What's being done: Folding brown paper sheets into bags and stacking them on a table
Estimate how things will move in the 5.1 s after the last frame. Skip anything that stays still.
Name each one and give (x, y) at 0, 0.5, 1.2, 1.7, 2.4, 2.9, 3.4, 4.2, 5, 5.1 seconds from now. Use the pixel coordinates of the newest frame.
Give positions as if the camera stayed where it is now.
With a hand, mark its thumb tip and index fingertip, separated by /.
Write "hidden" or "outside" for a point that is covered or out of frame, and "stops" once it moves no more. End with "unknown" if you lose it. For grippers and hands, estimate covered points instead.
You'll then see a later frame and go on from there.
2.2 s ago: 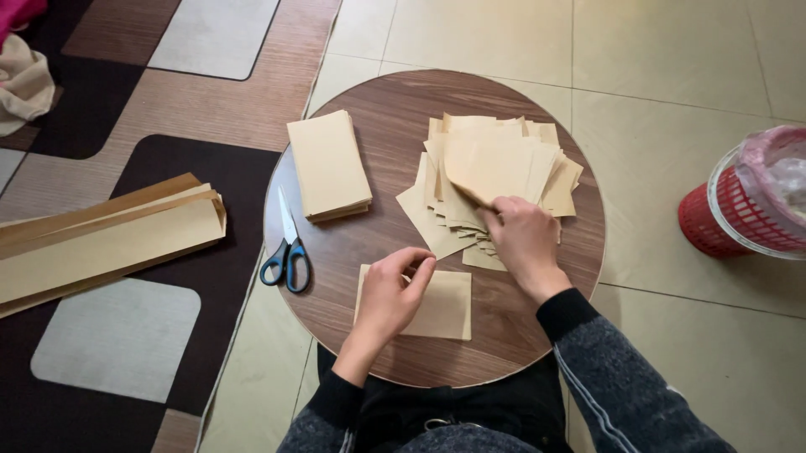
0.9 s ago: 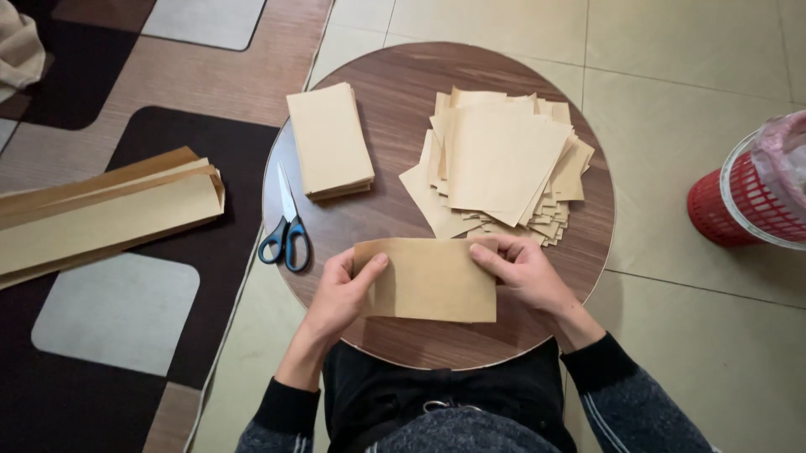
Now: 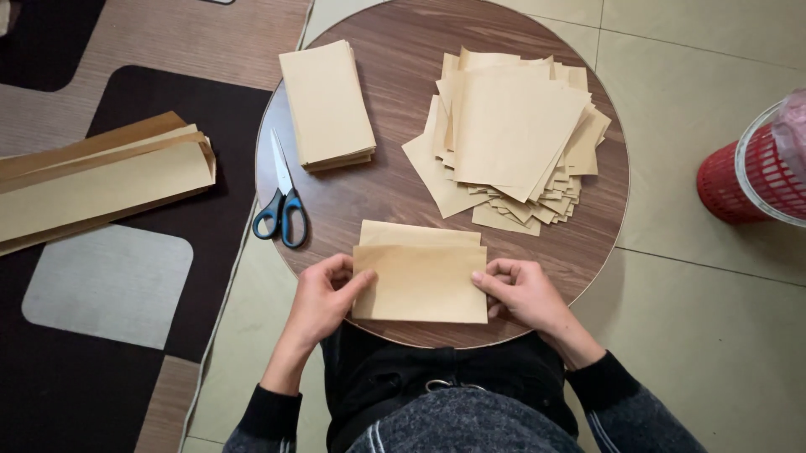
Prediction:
brown paper sheet: (419, 284) (418, 260) (420, 260) (426, 262) stops
brown paper sheet: hidden hidden hidden (507, 133) (507, 133) (507, 133) (514, 123) (438, 261) (420, 311) (415, 307)
left hand: (375, 274)/(370, 268) (376, 249)/(359, 258) (377, 250)/(357, 257) (369, 243)/(351, 244) (370, 233)/(363, 211) (364, 233)/(357, 209) (388, 230)/(387, 208) (404, 231)/(404, 218) (373, 280)/(382, 261) (371, 280)/(377, 263)
right hand: (475, 276)/(478, 283) (468, 262)/(477, 273) (466, 262)/(479, 276) (501, 228)/(505, 234) (500, 247)/(499, 236) (503, 205)/(508, 187) (480, 183)/(478, 164) (495, 230)/(486, 214) (478, 289)/(469, 275) (477, 292)/(473, 286)

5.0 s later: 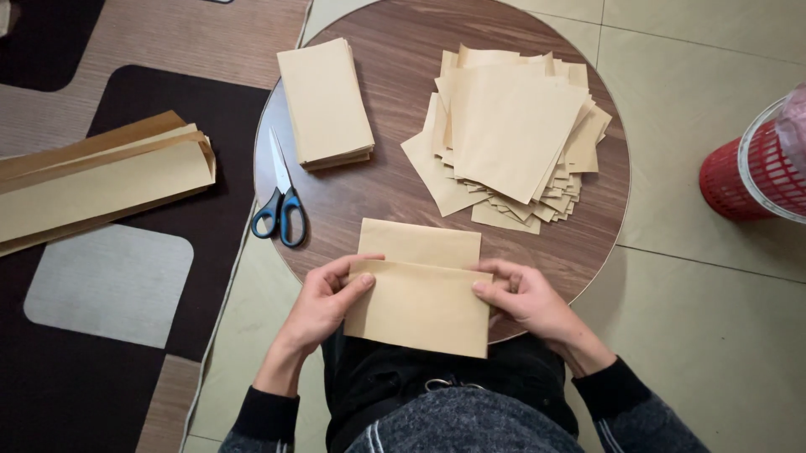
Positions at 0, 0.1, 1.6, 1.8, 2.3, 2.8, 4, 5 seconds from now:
brown paper sheet: (418, 308) (413, 304) (420, 263) (420, 263) (420, 263) (420, 263) hidden hidden
brown paper sheet: (516, 138) (516, 138) (516, 138) (516, 138) (520, 135) (444, 189) (420, 261) (428, 262)
left hand: (371, 278)/(380, 259) (370, 277)/(376, 260) (364, 240)/(350, 243) (364, 231)/(358, 231) (440, 216)/(442, 205) (387, 204)/(395, 197) (371, 251)/(363, 255) (387, 225)/(379, 224)
right hand: (476, 286)/(468, 273) (476, 289)/(471, 284) (486, 229)/(495, 232) (488, 193)/(501, 162) (501, 181)/(499, 178) (486, 214)/(516, 170) (473, 266)/(478, 276) (502, 235)/(505, 244)

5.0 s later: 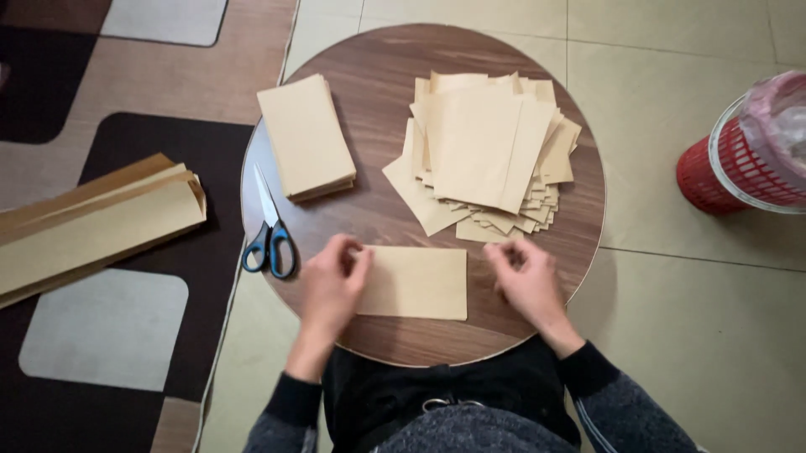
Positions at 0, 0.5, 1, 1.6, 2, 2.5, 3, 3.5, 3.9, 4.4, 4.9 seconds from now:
brown paper sheet: (476, 148) (480, 144) (492, 165) (412, 295) (407, 290) (406, 284) (406, 284) (410, 287) (410, 287) (410, 287) hidden
brown paper sheet: hidden hidden hidden (490, 158) (490, 158) (490, 158) (490, 158) (491, 154) (512, 155) (449, 206) (403, 300)
left hand: (372, 251)/(364, 250) (465, 209)/(482, 171) (447, 180)/(455, 169) (359, 285)/(358, 287) (358, 285)/(348, 292) (360, 278)/(349, 284) (361, 278)/(343, 285) (393, 238)/(390, 236) (445, 223)/(445, 216) (400, 211)/(392, 201) (357, 296)/(348, 300)
right hand: (485, 251)/(489, 259) (503, 193)/(509, 166) (532, 178)/(548, 148) (468, 286)/(470, 290) (459, 285)/(468, 296) (455, 276)/(468, 289) (454, 275)/(475, 292) (482, 220)/(481, 176) (512, 178)/(506, 173) (516, 199)/(517, 189) (461, 292)/(466, 302)

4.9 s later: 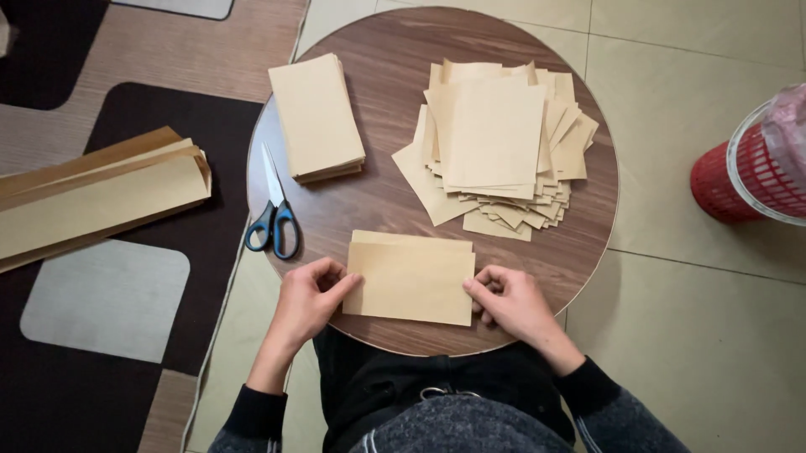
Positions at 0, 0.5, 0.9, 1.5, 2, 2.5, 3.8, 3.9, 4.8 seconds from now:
brown paper sheet: (492, 136) (492, 136) (492, 136) (492, 136) (497, 135) (489, 144) (430, 251) (419, 275) (411, 269)
left hand: (361, 279)/(351, 283) (364, 266)/(350, 272) (365, 265)/(351, 271) (360, 251)/(348, 265) (444, 216)/(441, 212) (470, 210)/(474, 179) (384, 255)/(373, 247) (369, 273)/(362, 279) (364, 268)/(352, 276)
right hand: (466, 281)/(470, 292) (465, 274)/(471, 288) (463, 274)/(471, 286) (483, 238)/(492, 247) (489, 182)/(510, 147) (489, 207)/(493, 176) (495, 252)/(497, 246) (481, 275)/(485, 273) (466, 272)/(474, 282)

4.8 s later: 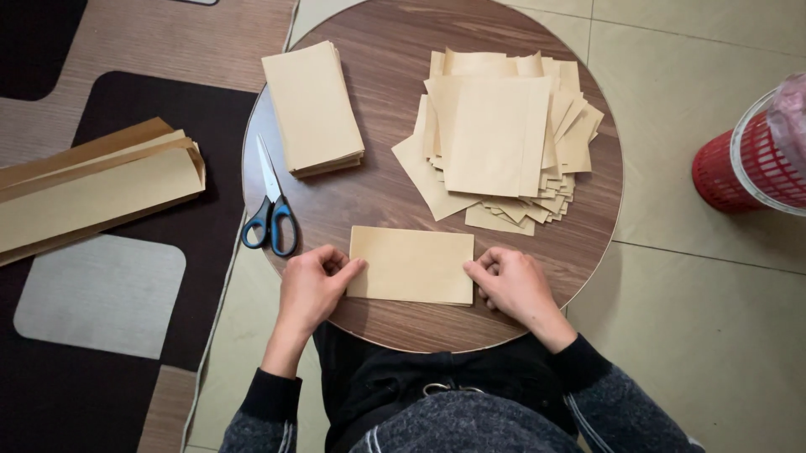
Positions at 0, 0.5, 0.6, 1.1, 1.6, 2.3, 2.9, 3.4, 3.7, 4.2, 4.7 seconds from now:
brown paper sheet: (489, 136) (489, 136) (489, 136) (496, 138) (518, 152) (420, 284) (413, 271) (411, 267) (412, 267) (418, 295) (418, 295)
left hand: (362, 263)/(349, 271) (364, 264)/(343, 265) (361, 258)/(338, 258) (418, 217)/(414, 208) (440, 174)/(414, 141) (366, 268)/(360, 284) (362, 260)/(352, 267) (363, 258)/(351, 266) (366, 259)/(347, 268) (381, 225)/(377, 233) (435, 211)/(433, 210)
right hand: (466, 266)/(474, 276) (466, 266)/(480, 275) (470, 259)/(484, 270) (474, 203)/(473, 164) (556, 145)/(549, 137) (477, 272)/(480, 278) (467, 264)/(473, 276) (463, 263)/(471, 275) (462, 266)/(476, 279) (463, 204)/(469, 169) (488, 177)/(479, 164)

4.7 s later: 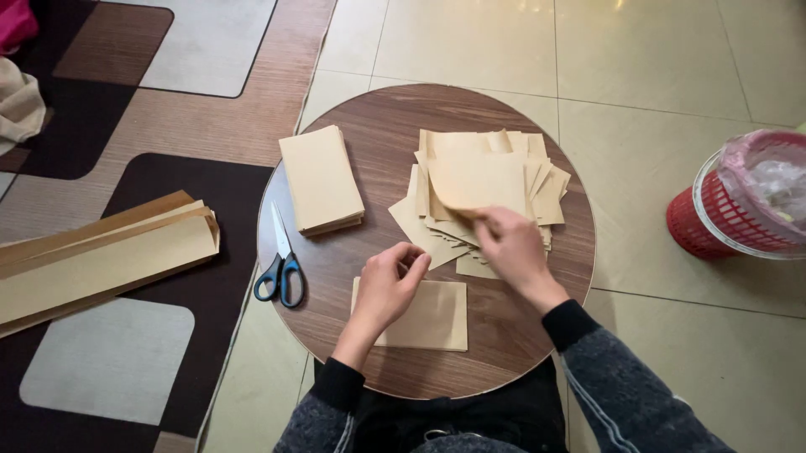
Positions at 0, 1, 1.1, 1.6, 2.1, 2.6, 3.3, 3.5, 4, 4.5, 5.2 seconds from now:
brown paper sheet: (479, 186) (445, 256) (431, 279) (407, 328) (408, 305) (406, 301) (414, 312) (414, 312) (414, 312) (414, 312) hidden
brown paper sheet: hidden (489, 195) (489, 195) (489, 195) (489, 195) (489, 195) (489, 195) (500, 204) (508, 206) (436, 277) (405, 308)
left hand: (428, 259)/(427, 259) (402, 249)/(394, 236) (391, 265)/(388, 262) (363, 324)/(355, 328) (368, 302)/(355, 309) (367, 301)/(354, 308) (364, 274)/(359, 275) (396, 266)/(393, 263) (421, 240)/(407, 219) (394, 268)/(389, 279) (366, 311)/(352, 318)
right hand: (474, 229)/(465, 219) (501, 230)/(495, 235) (485, 263)/(483, 265) (464, 321)/(464, 330) (460, 308)/(469, 320) (456, 307)/(468, 320) (493, 266)/(489, 222) (498, 258)/(490, 228) (551, 203)/(543, 194) (492, 272)/(494, 274) (460, 308)/(468, 319)

